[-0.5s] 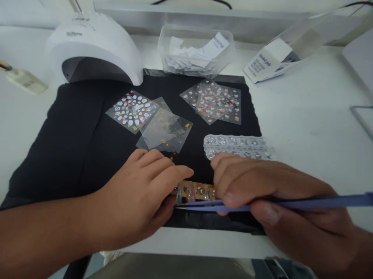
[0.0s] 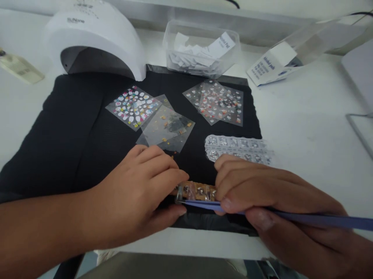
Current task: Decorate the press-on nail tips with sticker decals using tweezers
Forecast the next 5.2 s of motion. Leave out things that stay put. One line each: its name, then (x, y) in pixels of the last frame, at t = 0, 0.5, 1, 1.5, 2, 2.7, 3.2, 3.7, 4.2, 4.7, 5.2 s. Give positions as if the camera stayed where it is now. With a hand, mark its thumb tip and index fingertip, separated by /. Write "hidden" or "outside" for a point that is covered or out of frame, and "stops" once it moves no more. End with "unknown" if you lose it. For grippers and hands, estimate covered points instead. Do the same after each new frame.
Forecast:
blue tweezers: (280, 216) (280, 213) (279, 206) (277, 204) (277, 202) (281, 204) (280, 207) (297, 189) hidden (361, 178) (297, 132)
left hand: (178, 197)/(187, 182) (179, 196)/(186, 185) (181, 198)/(186, 186) (181, 197)/(185, 185) (180, 198)/(185, 186) (181, 198)/(184, 186) (182, 199)/(183, 187) (180, 198)/(185, 181) (115, 125)/(111, 77) (134, 109)/(127, 91) (133, 108)/(129, 95)
right hand: (235, 204)/(222, 219) (236, 202)/(221, 219) (248, 202)/(225, 216) (241, 200)/(219, 212) (241, 195)/(219, 208) (243, 195)/(219, 209) (240, 195)/(218, 214) unknown

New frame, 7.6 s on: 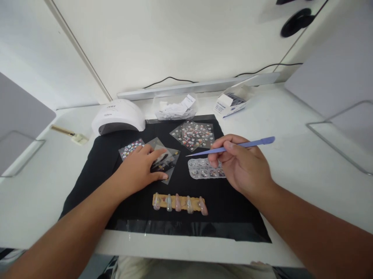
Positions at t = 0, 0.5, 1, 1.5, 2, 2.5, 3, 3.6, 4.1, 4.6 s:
blue tweezers: (230, 148) (229, 150) (233, 162) (247, 192) (235, 187) (242, 193) (233, 193) (230, 193) stops
clear sheet of gold decals: (164, 164) (165, 160) (167, 153) (173, 164) (177, 163) (183, 162) (183, 166) (183, 167) (183, 169) (183, 170)
left hand: (163, 173)/(164, 150) (160, 171)/(167, 147) (162, 161)/(148, 121) (168, 174)/(165, 162) (176, 191)/(173, 168) (167, 179)/(174, 170) (166, 179)/(172, 175) (166, 181)/(173, 178) (167, 182)/(173, 180) (167, 183)/(172, 181)
right hand: (217, 142)/(215, 147) (216, 142)/(214, 150) (229, 155)/(217, 163) (246, 193)/(218, 193) (235, 187)/(212, 188) (238, 193)/(213, 189) (234, 197)/(209, 187) (232, 201)/(207, 192) (233, 203)/(208, 193) (233, 204)/(207, 194)

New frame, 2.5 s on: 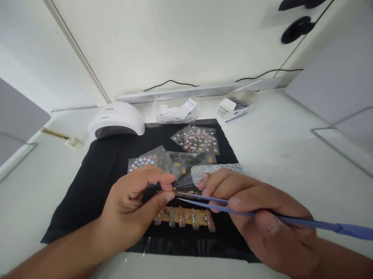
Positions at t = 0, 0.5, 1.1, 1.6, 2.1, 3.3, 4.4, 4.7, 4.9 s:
blue tweezers: (268, 216) (253, 214) (249, 213) (249, 214) (247, 215) (243, 192) (239, 189) (241, 191) (243, 189)
clear sheet of gold decals: (188, 172) (187, 176) (188, 177) (188, 180) (188, 181) (186, 182) (187, 182) (185, 179) (177, 171)
left hand: (170, 191)/(178, 181) (168, 190)/(175, 187) (168, 193)/(177, 190) (170, 194)/(177, 193) (170, 196)/(176, 194) (170, 195)/(178, 196) (170, 195)/(178, 194) (169, 192)/(176, 191) (159, 177)/(162, 172)
right hand: (260, 214)/(230, 209) (252, 217)/(224, 206) (251, 223)/(221, 211) (253, 225)/(222, 213) (253, 227)/(222, 215) (243, 188)/(223, 189) (234, 179)/(225, 180) (239, 183)/(227, 185) (242, 179)/(225, 184)

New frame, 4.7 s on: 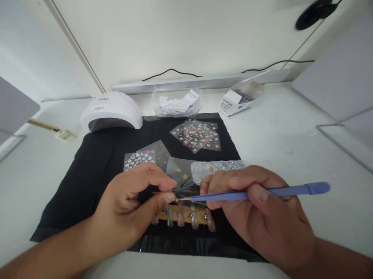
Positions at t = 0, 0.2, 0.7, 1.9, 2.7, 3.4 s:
blue tweezers: (254, 195) (257, 192) (269, 244) (215, 221) (217, 220) (218, 220)
clear sheet of gold decals: (186, 177) (177, 167) (145, 154) stops
tiny gold decal: (177, 200) (180, 194) (167, 228) (163, 219) (165, 219) (166, 219)
left hand: (168, 191)/(177, 191) (157, 174)/(161, 169) (138, 151)/(134, 135) (166, 218)/(163, 214) stops
right hand: (250, 184)/(238, 187) (255, 179)/(235, 186) (251, 224)/(226, 230) (211, 218)/(196, 220) (213, 216)/(194, 218) (212, 214)/(194, 220)

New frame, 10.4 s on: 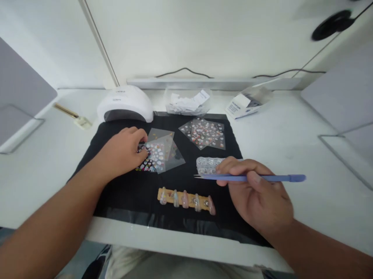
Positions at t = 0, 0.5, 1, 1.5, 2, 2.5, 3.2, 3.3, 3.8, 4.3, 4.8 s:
blue tweezers: (249, 178) (301, 200) (264, 158) (252, 188) (248, 187) (268, 186) (258, 191) (258, 191) (263, 192) (264, 198) (272, 211)
clear sheet of gold decals: (159, 147) (159, 147) (168, 153) (177, 153) (188, 149) (192, 151) (188, 160) (187, 160) (183, 159) (184, 158) (189, 156)
left hand: (144, 148)/(145, 143) (162, 156)/(155, 132) (159, 153)/(159, 141) (167, 160)/(172, 146) (176, 171)/(183, 142) (175, 174)/(180, 155) (177, 181)/(182, 160) (177, 180)/(181, 160) (174, 174)/(177, 155) (174, 174)/(177, 157) (174, 177)/(182, 165)
right hand: (250, 169)/(231, 173) (292, 185)/(264, 184) (256, 145)/(235, 148) (251, 190)/(223, 191) (245, 186)/(219, 183) (271, 181)/(239, 178) (253, 190)/(225, 182) (256, 192)/(228, 183) (260, 192)/(232, 183) (261, 202)/(229, 190) (258, 216)/(224, 203)

